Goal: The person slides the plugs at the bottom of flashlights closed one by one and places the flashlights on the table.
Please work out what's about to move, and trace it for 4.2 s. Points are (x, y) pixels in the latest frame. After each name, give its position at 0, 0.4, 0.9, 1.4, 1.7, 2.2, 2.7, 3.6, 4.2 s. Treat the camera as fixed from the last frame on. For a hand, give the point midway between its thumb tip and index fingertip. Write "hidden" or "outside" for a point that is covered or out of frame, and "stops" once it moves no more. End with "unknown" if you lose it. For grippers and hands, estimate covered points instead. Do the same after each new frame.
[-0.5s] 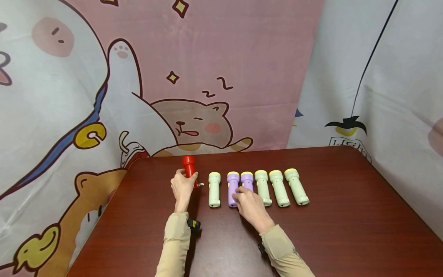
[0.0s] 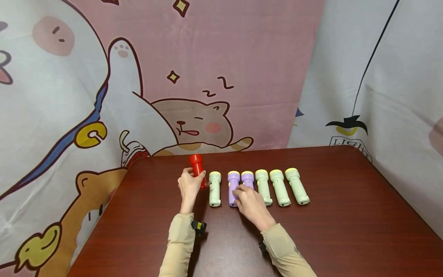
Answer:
red flashlight: (199, 171) (205, 171) (212, 172) (220, 173) (222, 174) stops
left hand: (200, 170) (207, 170) (214, 171) (221, 173) (224, 173) stops
right hand: (237, 198) (235, 193) (233, 190) stops

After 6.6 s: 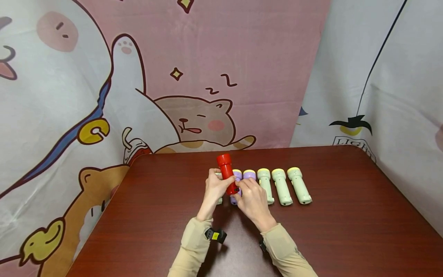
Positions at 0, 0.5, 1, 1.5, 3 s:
red flashlight: (227, 174) (225, 176) (218, 176) (207, 176) (201, 186)
left hand: (230, 175) (227, 176) (220, 176) (209, 176) (202, 186)

